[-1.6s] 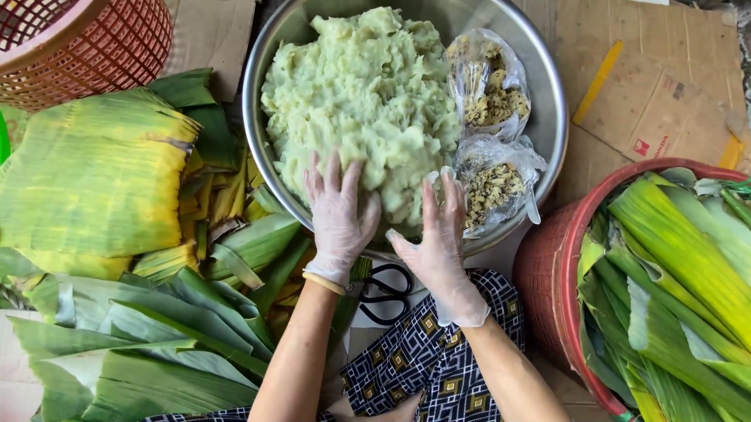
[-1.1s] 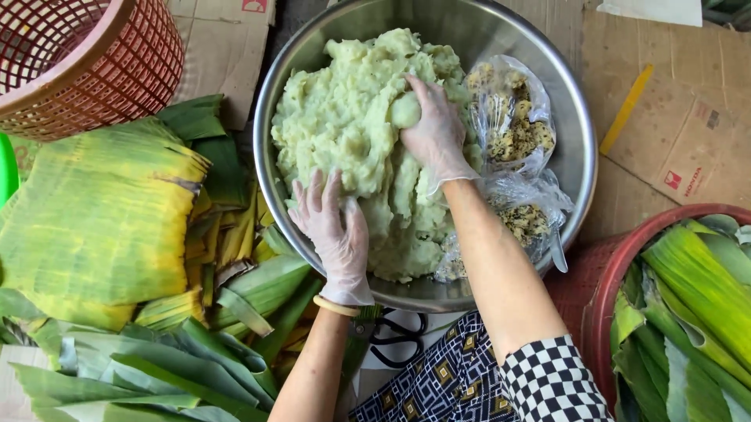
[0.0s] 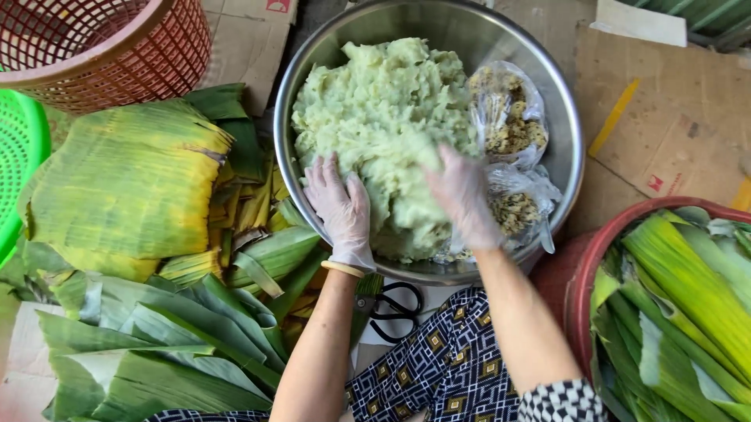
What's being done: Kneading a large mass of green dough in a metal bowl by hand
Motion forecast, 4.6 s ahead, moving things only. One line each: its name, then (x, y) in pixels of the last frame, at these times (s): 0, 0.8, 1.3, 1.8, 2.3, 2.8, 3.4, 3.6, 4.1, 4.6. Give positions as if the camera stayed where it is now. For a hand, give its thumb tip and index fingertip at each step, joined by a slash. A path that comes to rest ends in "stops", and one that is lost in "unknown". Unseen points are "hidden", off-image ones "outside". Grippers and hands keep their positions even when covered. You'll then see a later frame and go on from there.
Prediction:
pale green dough mass: (387, 141) (379, 136) (390, 139) (384, 135) (387, 134) (384, 137) (396, 135) (390, 129) (412, 129) (388, 134)
left hand: (356, 176)/(336, 152) (349, 176)/(331, 150) (360, 188)/(336, 159) (385, 194)/(368, 155) (380, 200)/(370, 161) (416, 131)/(422, 115) (427, 214)/(445, 154) (391, 101)/(418, 94) (445, 206)/(460, 168) (385, 140)/(390, 130)
right hand: (418, 172)/(429, 166) (382, 125)/(395, 110) (414, 248)/(426, 204) (398, 113)/(398, 89) (399, 214)/(419, 163) (420, 234)/(432, 204) (462, 222)/(477, 196) (472, 231)/(480, 203) (454, 223)/(480, 196) (443, 231)/(467, 199)

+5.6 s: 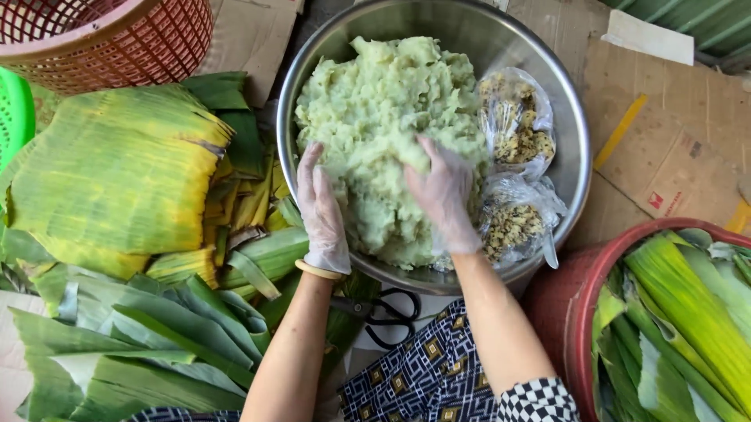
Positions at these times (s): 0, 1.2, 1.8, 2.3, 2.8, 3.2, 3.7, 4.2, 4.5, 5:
pale green dough mass: (390, 143) (387, 156) (385, 138) (390, 145) (385, 137) (391, 141) (399, 141) (409, 137) (394, 137) (404, 139)
left hand: (317, 169)/(319, 146) (294, 178)/(302, 152) (331, 175)/(325, 152) (341, 176)/(329, 154) (336, 176)/(332, 154) (357, 186)/(345, 160) (452, 207)/(463, 169) (410, 165)/(431, 118) (450, 187)/(482, 150) (429, 210)/(440, 202)
right hand: (405, 166)/(410, 144) (458, 248)/(465, 228) (375, 144)/(397, 77) (395, 223)/(411, 183) (411, 143)/(427, 80) (401, 207)/(416, 196) (483, 258)/(513, 216) (491, 241)/(486, 227) (483, 241)/(481, 227) (469, 245)/(468, 230)

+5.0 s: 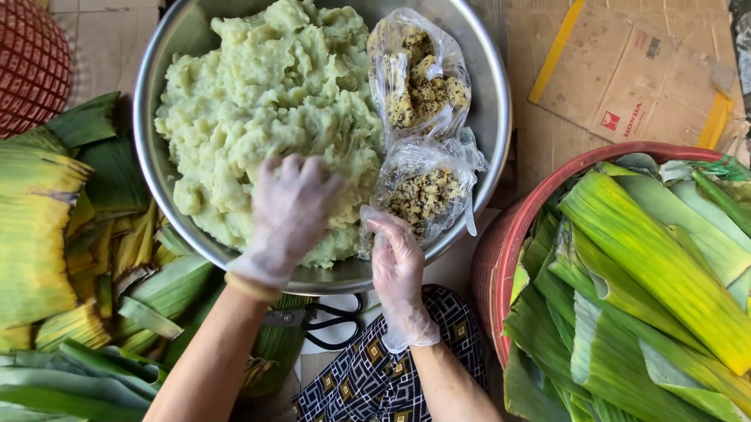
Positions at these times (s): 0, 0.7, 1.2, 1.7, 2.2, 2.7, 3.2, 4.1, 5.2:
pale green dough mass: (270, 131) (270, 129) (260, 129) (255, 143) (263, 131) (251, 148) (270, 127) (221, 156) (246, 138)
left hand: (326, 202)/(335, 191) (274, 186)/(278, 183) (170, 186)/(146, 160) (126, 202)/(139, 167) (133, 207)/(131, 176) (133, 230)/(118, 195) (128, 242)/(100, 218) (123, 233)/(130, 194) (72, 261)/(93, 219)
right hand: (371, 233)/(363, 218) (354, 239)/(343, 216) (260, 171)/(233, 95) (298, 245)/(310, 244) (233, 145)/(214, 110) (305, 242)/(306, 222) (168, 143)/(152, 83) (258, 260)/(230, 187) (221, 153)/(202, 150)

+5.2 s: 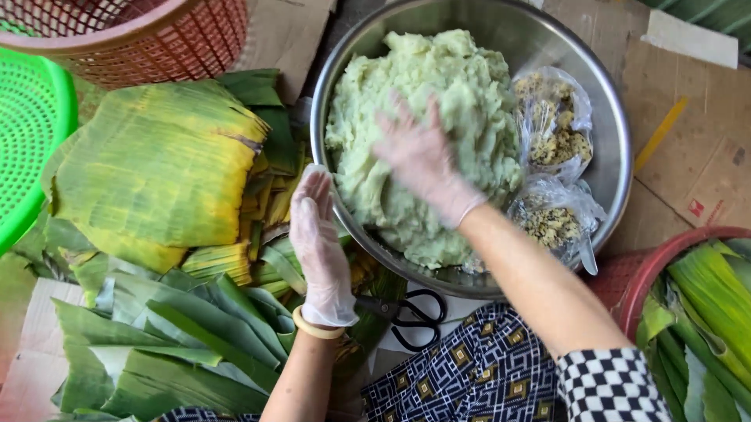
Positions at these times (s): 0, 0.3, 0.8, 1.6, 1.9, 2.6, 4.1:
pale green dough mass: (422, 141) (420, 146) (435, 137) (452, 129) (434, 129) (445, 127) (443, 138)
left hand: (303, 202)/(313, 172) (346, 200)/(350, 175) (459, 203)/(491, 144) (460, 231)/(479, 197) (427, 83)/(446, 63) (503, 123)/(513, 129) (441, 252)/(467, 223)
right hand: (395, 147)/(381, 140) (458, 129)/(459, 106) (453, 252)/(459, 222) (463, 250)/(458, 241) (455, 250)/(463, 229) (511, 244)/(525, 222) (483, 177)/(487, 157)

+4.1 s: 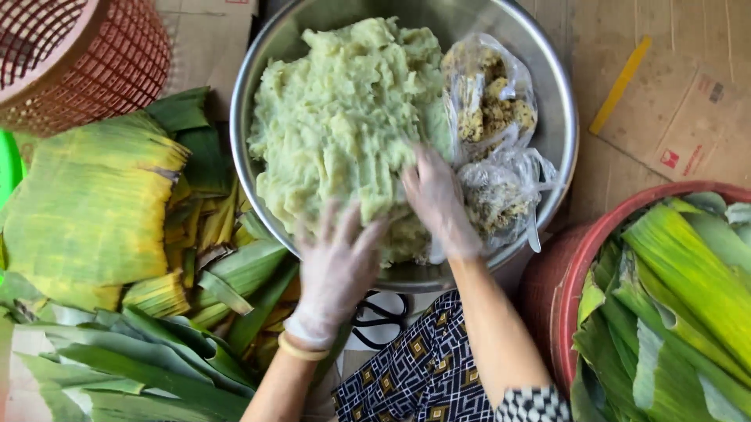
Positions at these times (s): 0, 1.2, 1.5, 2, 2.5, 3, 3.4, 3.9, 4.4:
pale green dough mass: (350, 134) (348, 128) (353, 134) (345, 134) (340, 138) (338, 146) (337, 143) (286, 167) (328, 142)
left hand: (371, 250)/(386, 218) (378, 137)/(349, 99) (377, 107)/(372, 98) (343, 233)/(349, 206) (291, 235)/(271, 207) (295, 231)/(295, 209) (279, 231)/(280, 209) (275, 233)/(283, 218) (291, 226)/(286, 199)
right hand: (401, 166)/(403, 144) (376, 238)/(386, 198) (376, 214)/(399, 180) (390, 168)/(407, 93) (359, 115)/(340, 88) (378, 239)/(381, 238) (339, 185)/(333, 139) (485, 81)/(549, 47) (404, 213)/(439, 140)

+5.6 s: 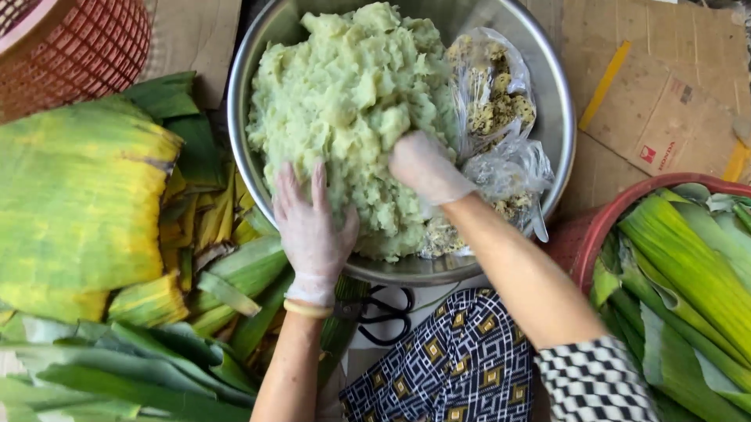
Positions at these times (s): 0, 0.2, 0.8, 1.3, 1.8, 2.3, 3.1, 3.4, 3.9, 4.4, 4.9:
pale green dough mass: (352, 124) (344, 122) (356, 130) (349, 134) (345, 134) (345, 139) (339, 137) (349, 133) stops
left hand: (348, 210)/(318, 163) (392, 155)/(384, 92) (362, 209)/(365, 205) (296, 220)/(271, 192) (297, 224)/(272, 197) (267, 228)/(249, 201) (278, 227)/(269, 206) (317, 234)/(326, 214) (309, 237)/(314, 223) (290, 249)/(308, 234) (340, 251)/(364, 231)
right hand: (405, 167)/(403, 158) (401, 134)/(393, 135) (420, 210)/(413, 193) (368, 201)/(381, 199) (329, 145)/(290, 94) (389, 239)/(388, 229) (418, 133)/(365, 53) (357, 239)/(350, 220) (365, 198)/(355, 153) (427, 121)/(404, 86) (359, 100)/(368, 49)

